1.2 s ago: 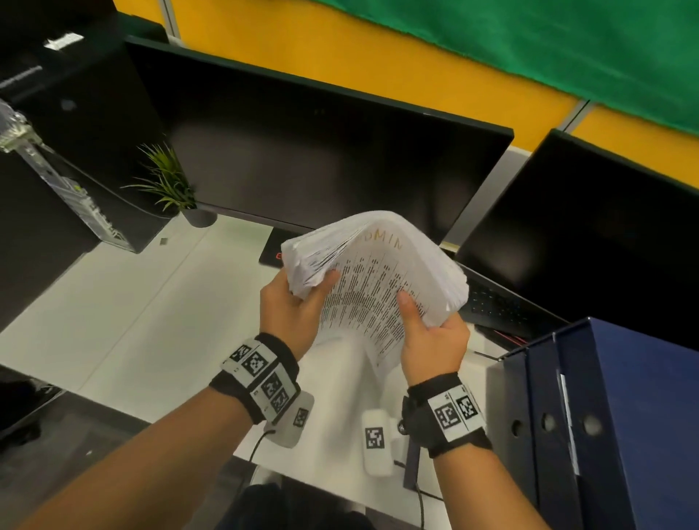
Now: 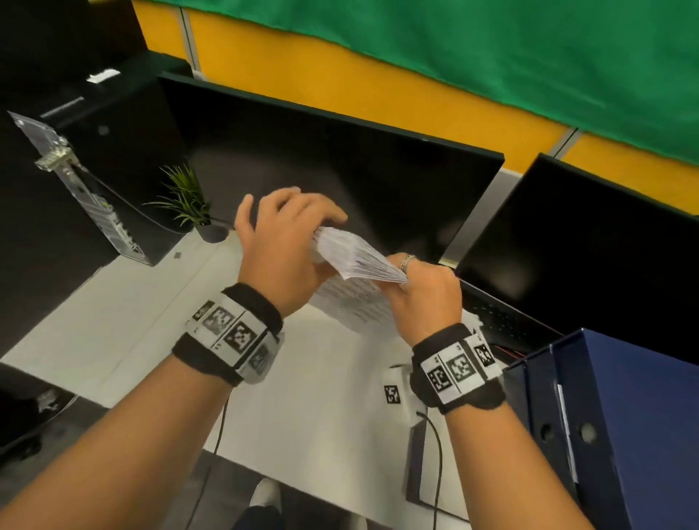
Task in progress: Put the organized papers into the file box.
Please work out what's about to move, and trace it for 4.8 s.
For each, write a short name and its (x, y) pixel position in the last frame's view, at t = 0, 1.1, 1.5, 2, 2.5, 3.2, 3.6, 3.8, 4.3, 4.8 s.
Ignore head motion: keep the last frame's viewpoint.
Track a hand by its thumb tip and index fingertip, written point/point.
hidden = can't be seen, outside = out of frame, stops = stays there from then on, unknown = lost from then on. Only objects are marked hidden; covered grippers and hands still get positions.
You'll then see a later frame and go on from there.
stack of printed white papers: (355, 273) (350, 321) (346, 323) (350, 323) (356, 334) (393, 266) (373, 305) (367, 298) (367, 299) (378, 309)
left hand: (341, 258)/(336, 218) (282, 318)/(281, 303) (275, 291)/(283, 295) (305, 307)/(299, 290) (325, 321)/(323, 300) (330, 291)/(326, 274) (334, 296)/(315, 258) (272, 254)/(316, 237) (337, 298)/(288, 223) (334, 291)/(321, 260)
right hand: (373, 270)/(379, 270) (411, 347)/(427, 335) (430, 326)/(428, 325) (396, 341)/(428, 297) (406, 330)/(413, 320) (417, 302)/(428, 283) (393, 317)/(415, 290) (396, 316)/(419, 286) (398, 316)/(420, 290) (419, 307)/(438, 286)

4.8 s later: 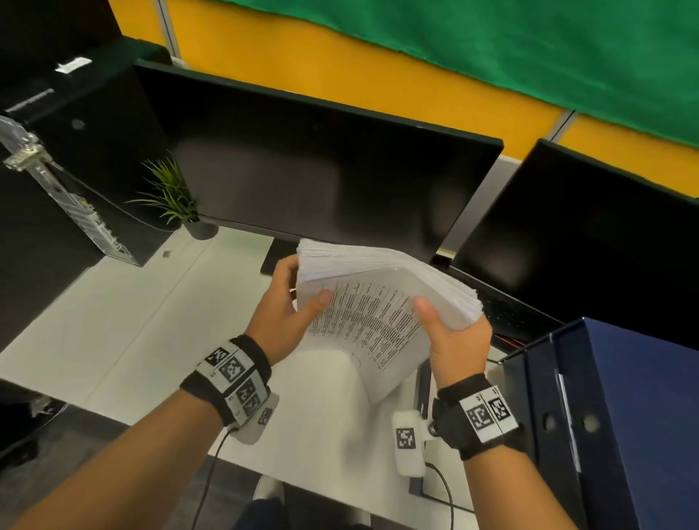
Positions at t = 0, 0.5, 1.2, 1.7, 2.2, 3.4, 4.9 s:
stack of printed white papers: (377, 306) (376, 304) (370, 311) (339, 267) (350, 274) (341, 287) (315, 363)
left hand: (331, 289)/(316, 257) (339, 260)/(324, 223) (335, 301)/(332, 279) (309, 247)/(300, 241) (266, 282)/(260, 263) (249, 303)/(251, 283) (258, 340)/(251, 343)
right hand: (420, 303)/(438, 281) (470, 282)/(464, 265) (393, 320)/(410, 299) (377, 262)/(408, 222) (407, 316)/(426, 299) (408, 321)/(421, 305) (391, 380)/(401, 365)

